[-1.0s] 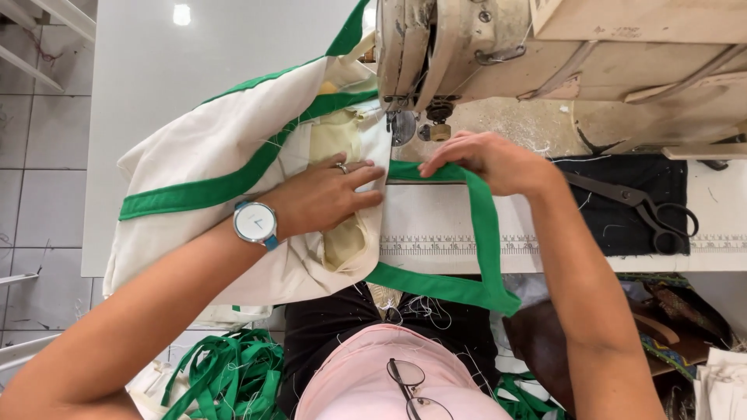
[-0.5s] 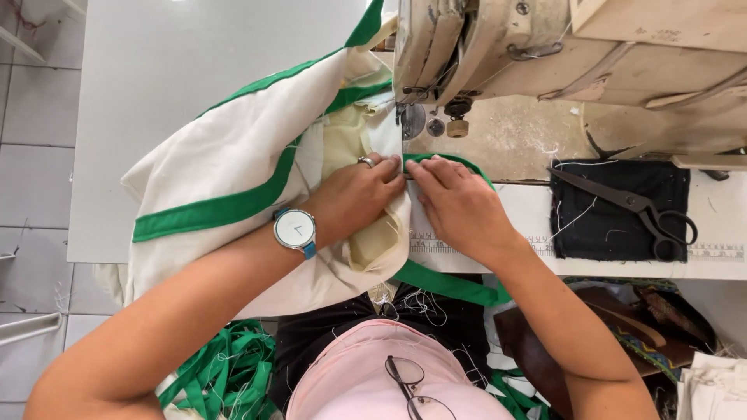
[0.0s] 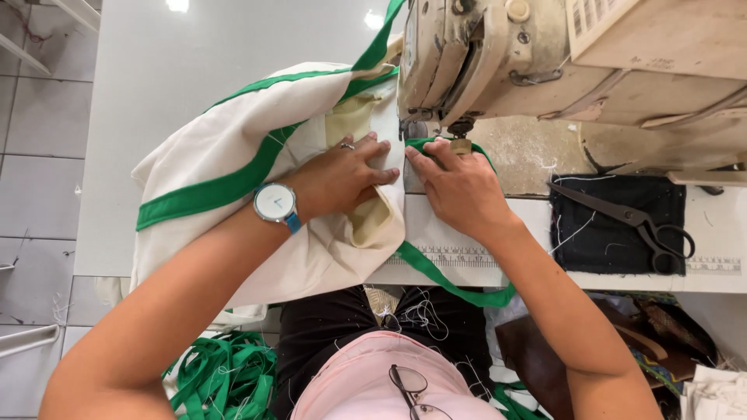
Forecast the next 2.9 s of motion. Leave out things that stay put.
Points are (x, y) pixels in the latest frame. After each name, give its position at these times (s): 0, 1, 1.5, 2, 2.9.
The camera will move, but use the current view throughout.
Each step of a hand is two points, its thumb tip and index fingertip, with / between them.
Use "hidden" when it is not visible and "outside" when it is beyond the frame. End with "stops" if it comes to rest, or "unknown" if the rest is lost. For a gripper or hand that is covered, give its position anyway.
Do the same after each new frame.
cream tote bag with green straps: (278, 177) (286, 191) (287, 153) (278, 160) (274, 98)
left hand: (382, 190)/(398, 178) (382, 354)/(371, 332) (353, 177)/(333, 136) (393, 238)/(400, 212) (389, 156)/(373, 147)
right hand: (426, 174)/(412, 151) (415, 249)/(407, 214) (403, 252)/(399, 246) (404, 252)/(406, 252) (415, 166)/(404, 166)

